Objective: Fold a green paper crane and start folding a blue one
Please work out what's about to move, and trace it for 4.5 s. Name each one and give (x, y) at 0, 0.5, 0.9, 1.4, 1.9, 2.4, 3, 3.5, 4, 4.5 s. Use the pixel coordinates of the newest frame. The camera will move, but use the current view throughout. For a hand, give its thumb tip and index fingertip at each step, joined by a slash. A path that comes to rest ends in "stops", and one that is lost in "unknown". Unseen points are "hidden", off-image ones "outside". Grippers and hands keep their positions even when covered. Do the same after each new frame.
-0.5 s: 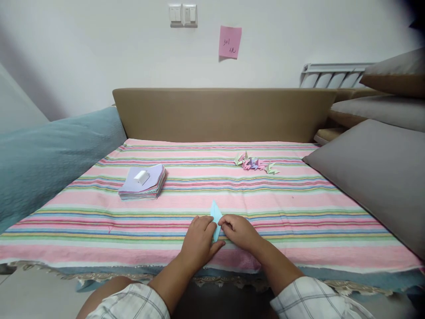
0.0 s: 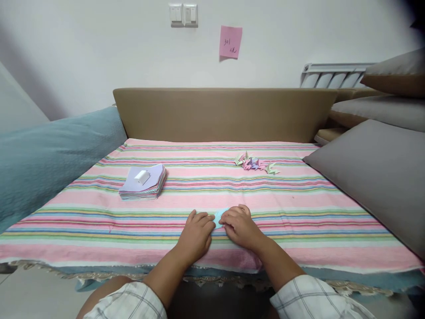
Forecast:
left hand: (208, 232)/(217, 229) (208, 229)/(214, 228) (213, 231)/(213, 227) (213, 225)/(212, 228) (211, 221)/(211, 227) (211, 222)/(209, 226) (208, 223)/(207, 219) (207, 222)/(212, 219) (209, 228)/(217, 226) (208, 229)/(217, 226)
right hand: (227, 225)/(219, 225) (222, 229)/(218, 228) (219, 229)/(218, 226) (218, 224)/(220, 227) (219, 221)/(220, 225) (219, 223)/(219, 222) (218, 222)/(213, 216) (218, 222)/(213, 217) (222, 221)/(213, 216) (222, 222)/(214, 217)

